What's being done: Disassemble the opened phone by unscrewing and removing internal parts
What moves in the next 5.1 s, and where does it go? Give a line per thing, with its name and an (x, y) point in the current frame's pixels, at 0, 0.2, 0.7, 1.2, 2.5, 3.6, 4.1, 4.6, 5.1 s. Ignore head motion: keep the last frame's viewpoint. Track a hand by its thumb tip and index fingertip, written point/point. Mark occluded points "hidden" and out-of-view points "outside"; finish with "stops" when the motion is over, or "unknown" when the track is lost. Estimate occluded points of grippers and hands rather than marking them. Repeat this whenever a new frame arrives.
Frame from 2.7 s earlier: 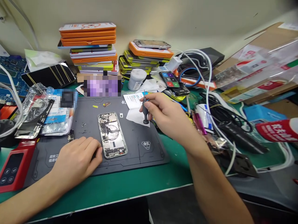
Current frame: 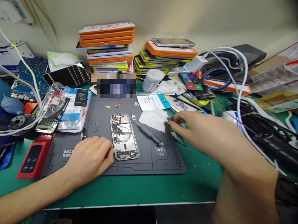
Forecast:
black precision screwdriver: (174, 131) (177, 112) (155, 115) (150, 120) (122, 151) (121, 148) stops
right hand: (171, 123)/(178, 128) (177, 106)/(179, 109) (151, 116)/(154, 96) (140, 128)/(150, 108) (124, 154)/(114, 147) (129, 151)/(116, 139) (124, 151)/(114, 139) (129, 151)/(113, 145) (129, 151)/(114, 146)

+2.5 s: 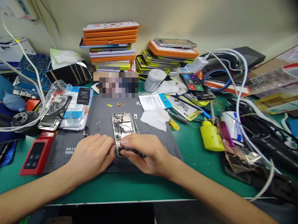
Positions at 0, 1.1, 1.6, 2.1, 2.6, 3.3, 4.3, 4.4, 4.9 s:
black precision screwdriver: (126, 148) (125, 145) (125, 145) (126, 145) (126, 145) (129, 144) (133, 142) (136, 140) (134, 143)
left hand: (114, 145)/(109, 151) (115, 146)/(110, 151) (115, 146)/(110, 151) (114, 146)/(109, 152) (115, 146)/(109, 151) (115, 146)/(110, 151) (119, 148)/(113, 149) (119, 148)/(114, 149) (118, 149)/(117, 148)
right hand: (127, 151)/(119, 143) (132, 149)/(121, 136) (127, 149)/(119, 136) (132, 149)/(118, 142) (132, 149)/(118, 143) (134, 149)/(122, 135) (133, 148)/(136, 129) (135, 148)/(140, 128) (134, 150)/(137, 133)

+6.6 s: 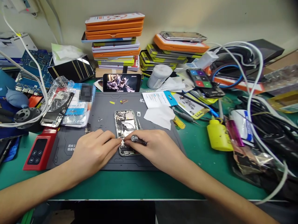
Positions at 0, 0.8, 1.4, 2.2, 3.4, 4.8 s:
black precision screwdriver: (138, 140) (137, 140) (136, 138) (139, 141) (149, 130) (150, 138)
left hand: (119, 144)/(119, 142) (120, 145)/(119, 143) (120, 145)/(119, 144) (118, 143)/(119, 141) (121, 145)/(122, 147) (102, 142)/(105, 147)
right hand: (128, 140)/(126, 144) (126, 140)/(134, 148) (127, 138)/(126, 142) (129, 140)/(127, 143) (150, 123)/(138, 120) (149, 129)/(138, 129)

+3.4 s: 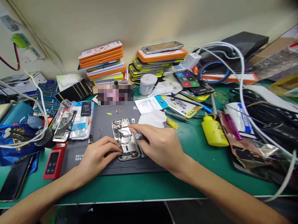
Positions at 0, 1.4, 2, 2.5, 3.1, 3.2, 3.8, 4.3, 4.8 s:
black precision screwdriver: (140, 136) (140, 143) (140, 144) (144, 133) (147, 117) (147, 117) (146, 119) (133, 135) (124, 145)
left hand: (119, 151)/(121, 153) (103, 150)/(106, 154) (100, 146)/(105, 144) (99, 147)/(105, 145) (100, 148)/(104, 145) (100, 148)/(104, 146) (96, 146)/(102, 144) (90, 145)/(95, 144) (111, 165)/(114, 162)
right hand: (140, 130)/(130, 129) (139, 136)/(130, 136) (138, 136)/(131, 136) (139, 130)/(132, 124) (145, 123)/(140, 107) (145, 123)/(139, 110) (145, 120)/(140, 111) (133, 140)/(130, 122) (123, 150)/(116, 136)

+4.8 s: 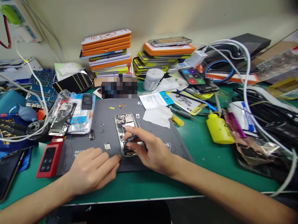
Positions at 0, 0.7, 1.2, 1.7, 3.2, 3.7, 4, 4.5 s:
black precision screwdriver: (132, 139) hidden hidden (126, 145) (128, 149) (141, 130) (136, 134) (134, 141)
left hand: (115, 162)/(118, 159) (122, 160)/(121, 157) (119, 158)/(117, 160) (117, 152)/(117, 154) (119, 151)/(119, 150) (118, 153)/(117, 156) (117, 152)/(113, 159) (117, 153)/(113, 159)
right hand: (130, 145)/(125, 128) (127, 146)/(117, 135) (130, 149)/(115, 145) (135, 147)/(119, 136) (131, 154)/(124, 140) (136, 140)/(143, 118) (135, 143)/(135, 124) (135, 146)/(128, 131)

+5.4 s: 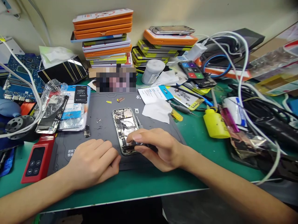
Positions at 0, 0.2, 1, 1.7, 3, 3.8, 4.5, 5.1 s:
gray precision screwdriver: (143, 129) (143, 129) (143, 129) (143, 129) (143, 129) (143, 129) (140, 129) (165, 119)
black precision screwdriver: (137, 142) (133, 143) hidden hidden (147, 137) (162, 104) (180, 121) (180, 121)
left hand: (116, 153)/(112, 159) (116, 153)/(111, 160) (116, 155)/(111, 161) (119, 153)/(117, 154) (119, 153)/(120, 149) (113, 155)/(111, 163) (117, 159)/(107, 170) (118, 158)/(115, 161)
right hand: (138, 147)/(128, 140) (137, 146)/(126, 139) (137, 150)/(122, 148) (142, 147)/(125, 138) (141, 143)/(144, 123) (160, 109)/(153, 100) (157, 145)/(141, 142) (160, 120)/(164, 99)

